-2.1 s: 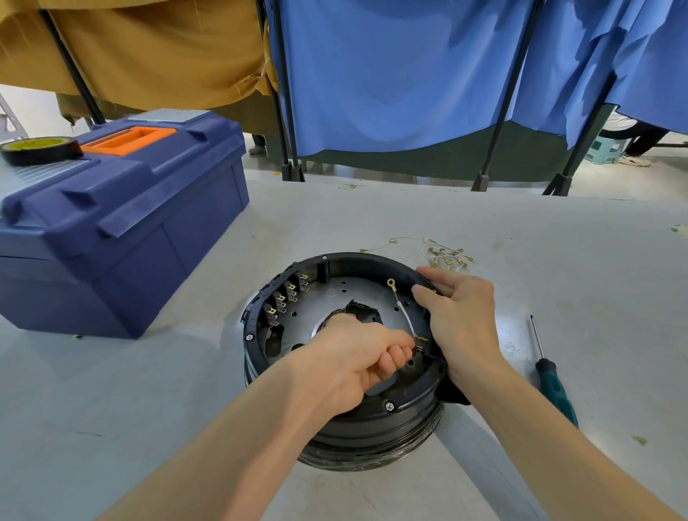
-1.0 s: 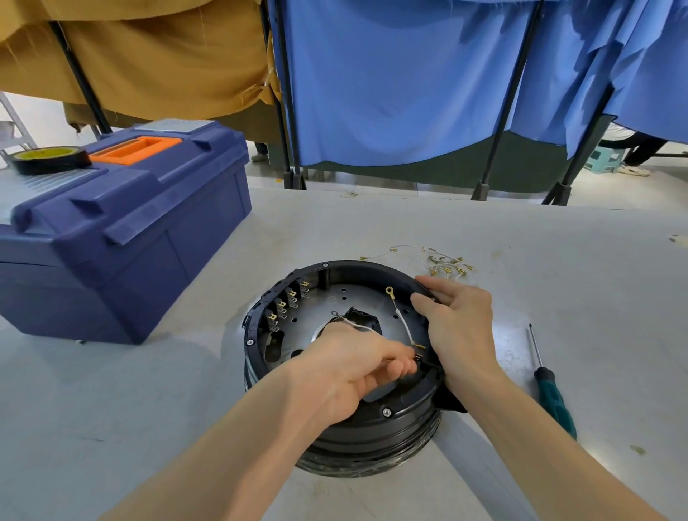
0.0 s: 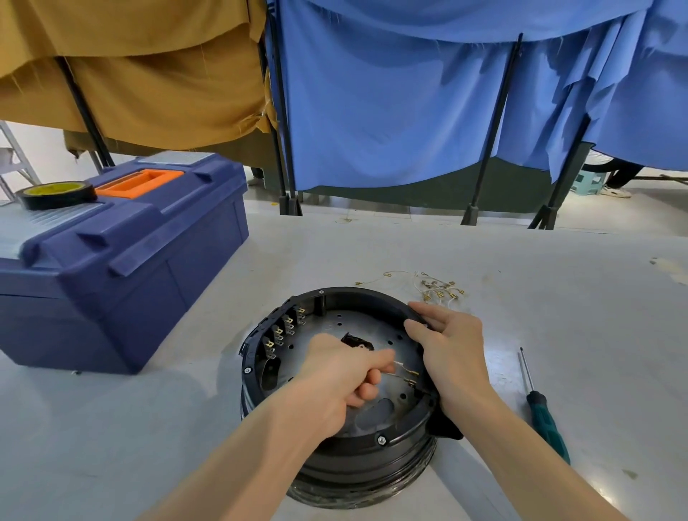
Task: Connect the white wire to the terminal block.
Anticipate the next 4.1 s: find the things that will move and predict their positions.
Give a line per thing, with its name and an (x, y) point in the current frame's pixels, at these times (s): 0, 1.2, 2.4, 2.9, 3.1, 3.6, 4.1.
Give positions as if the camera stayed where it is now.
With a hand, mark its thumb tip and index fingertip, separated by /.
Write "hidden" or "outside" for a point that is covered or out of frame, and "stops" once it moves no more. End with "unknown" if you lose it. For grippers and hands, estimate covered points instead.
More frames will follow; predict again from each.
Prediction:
round black cooker base: (340, 392) (408, 406) stops
white wire harness with brass connectors and long lead: (437, 289) (437, 289) (447, 253) (462, 236) (454, 240) (453, 249) (446, 257)
white wire chain with brass connectors and ring end: hidden hidden (435, 279) (433, 271) (429, 266) (406, 271) hidden
short white wire with ring terminal: (387, 361) (456, 367) stops
left hand: (391, 354)/(390, 372) (357, 315)/(347, 318) (356, 303)/(347, 323) (388, 292)/(384, 285) (418, 286)/(427, 280) (403, 268)/(405, 293) (428, 284)/(413, 257)
right hand: (409, 324)/(408, 302) (450, 294)/(445, 309) (440, 240)/(432, 228) (453, 207)/(446, 197) (446, 208)/(437, 198) (445, 221)/(438, 211) (453, 221)/(445, 208)

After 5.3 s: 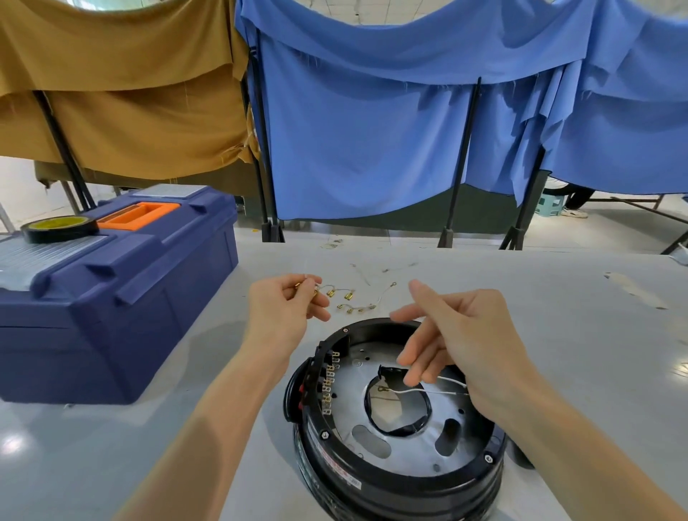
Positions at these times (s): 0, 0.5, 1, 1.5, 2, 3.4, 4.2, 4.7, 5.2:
white wire harness with brass connectors and long lead: (342, 292) (424, 344) (393, 363) (398, 394) (394, 385) (383, 350) (384, 351) (389, 390) (374, 399)
left hand: (308, 282)/(323, 283) (381, 296)/(380, 314) (373, 321)/(374, 349) (365, 352)/(358, 366) (334, 338)/(329, 349) (346, 342)/(340, 354) (373, 352)/(367, 362) (328, 325)/(320, 333) (331, 344)/(322, 350)
right hand: (413, 282)/(395, 319) (369, 295)/(378, 297) (367, 332)/(368, 335) (367, 361)/(368, 368) (352, 370)/(353, 372) (408, 275)/(382, 318) (369, 320)/(364, 332) (364, 373)/(368, 385) (354, 372)/(353, 379)

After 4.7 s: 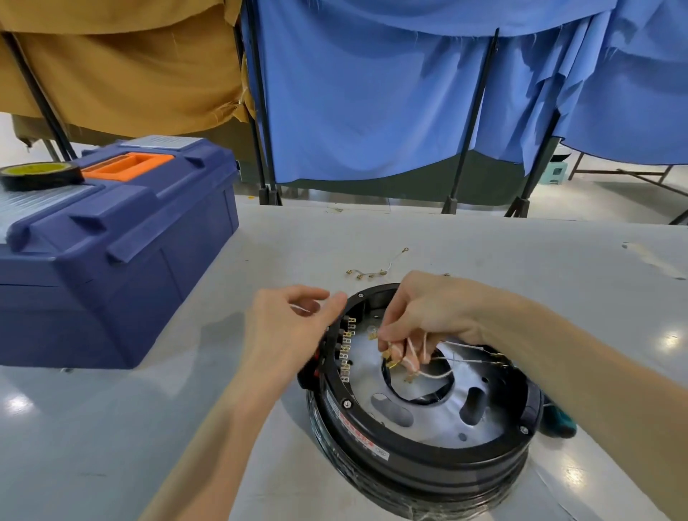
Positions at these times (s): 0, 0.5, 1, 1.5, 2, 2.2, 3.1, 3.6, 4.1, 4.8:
white wire harness with brass connectors and long lead: (409, 358) (391, 366) (384, 365) (379, 365) (376, 363) (375, 363) (375, 365) (371, 367) (364, 366) (362, 362)
left hand: (344, 288)/(335, 297) (347, 309)/(336, 315) (347, 312)/(341, 318) (343, 309)/(337, 335) (345, 309)/(343, 337) (344, 308)/(344, 327) (343, 324)/(332, 327) (339, 324)/(339, 319) (339, 324)/(339, 322) (344, 327)/(342, 322)
right hand: (382, 340)/(386, 352) (369, 339)/(368, 346) (367, 342)/(364, 347) (373, 339)/(363, 343) (370, 331)/(356, 336) (369, 342)/(358, 344) (352, 346)/(354, 343) (350, 354)/(351, 354) (359, 339)/(375, 364) (361, 351)/(361, 351)

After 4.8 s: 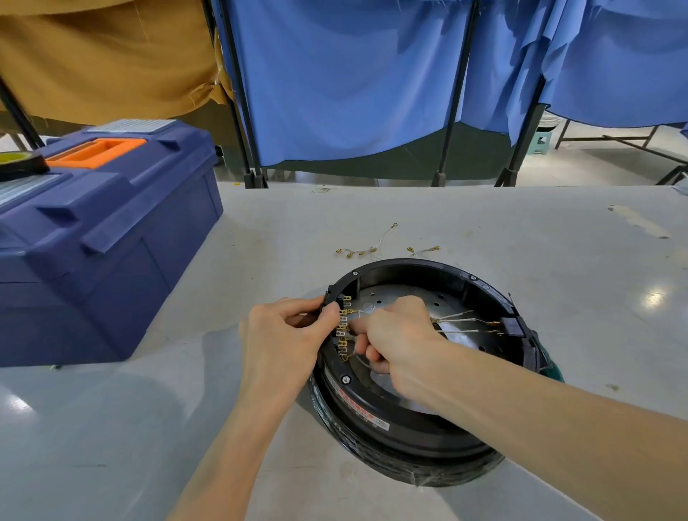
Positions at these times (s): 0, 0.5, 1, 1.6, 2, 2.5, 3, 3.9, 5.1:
left hand: (336, 303)/(334, 297) (335, 301)/(331, 294) (337, 301)/(333, 296) (338, 301)/(334, 303) (337, 299)/(328, 307) (336, 297)/(327, 310) (336, 297)/(329, 311) (338, 301)/(331, 322) (347, 314)/(327, 318)
right hand: (356, 326)/(356, 326) (356, 321)/(358, 331) (351, 322)/(352, 333) (348, 327)/(354, 337) (350, 323)/(353, 334) (354, 327)/(353, 333) (352, 326)/(346, 331) (358, 328)/(348, 324) (353, 344)/(357, 342)

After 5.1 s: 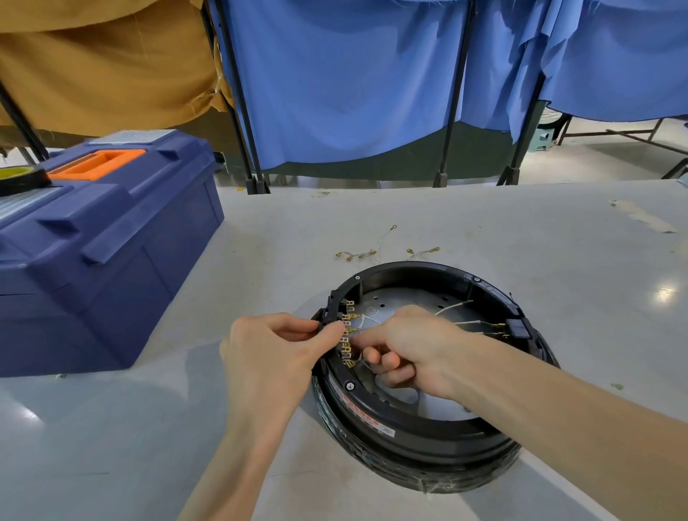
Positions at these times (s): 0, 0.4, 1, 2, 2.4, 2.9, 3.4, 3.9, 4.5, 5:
left hand: (345, 318)/(325, 322) (342, 315)/(329, 330) (344, 315)/(331, 334) (340, 314)/(331, 334) (339, 317)/(331, 341) (353, 325)/(336, 340) (350, 328)/(335, 343) (350, 328)/(333, 342) (345, 326)/(334, 357) (340, 332)/(334, 379)
right hand: (352, 348)/(356, 346) (363, 346)/(363, 350) (355, 355)/(358, 354) (356, 350)/(351, 352) (364, 347)/(350, 350) (365, 368)/(369, 374) (365, 379)/(362, 382) (371, 372)/(375, 376) (372, 374)/(369, 371) (377, 364)/(370, 374)

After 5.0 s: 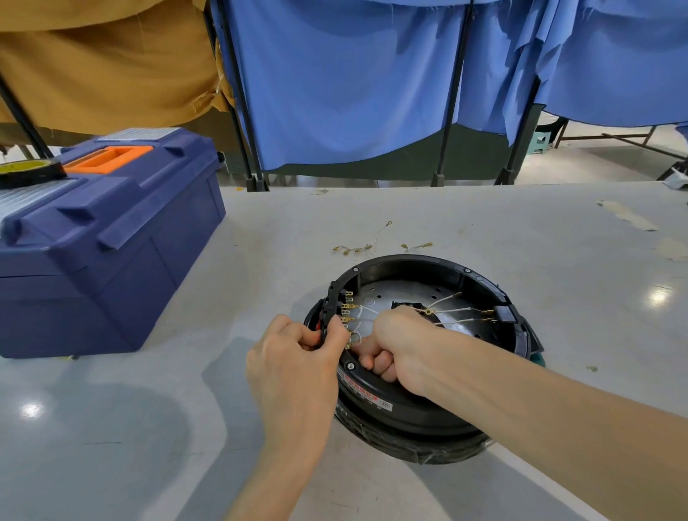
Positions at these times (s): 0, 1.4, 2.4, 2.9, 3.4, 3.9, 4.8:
round black cooker base: (419, 357) (388, 347) (369, 345) (371, 338) (371, 338) (371, 338) (367, 347)
white wire harness with brass connectors and long lead: (361, 325) (346, 317) (340, 297) (348, 294) (374, 284) (400, 282) (326, 307)
left hand: (336, 315)/(329, 356) (333, 287)/(339, 265) (353, 265)/(353, 267) (368, 274)/(368, 278) (403, 278)/(399, 274) (419, 279)/(421, 281) (431, 303)/(427, 308)
right hand: (370, 347)/(362, 353) (433, 278)/(415, 259) (413, 262)/(400, 253) (431, 250)/(426, 260) (427, 252)/(425, 261) (427, 263)/(425, 274) (411, 259)/(404, 262)

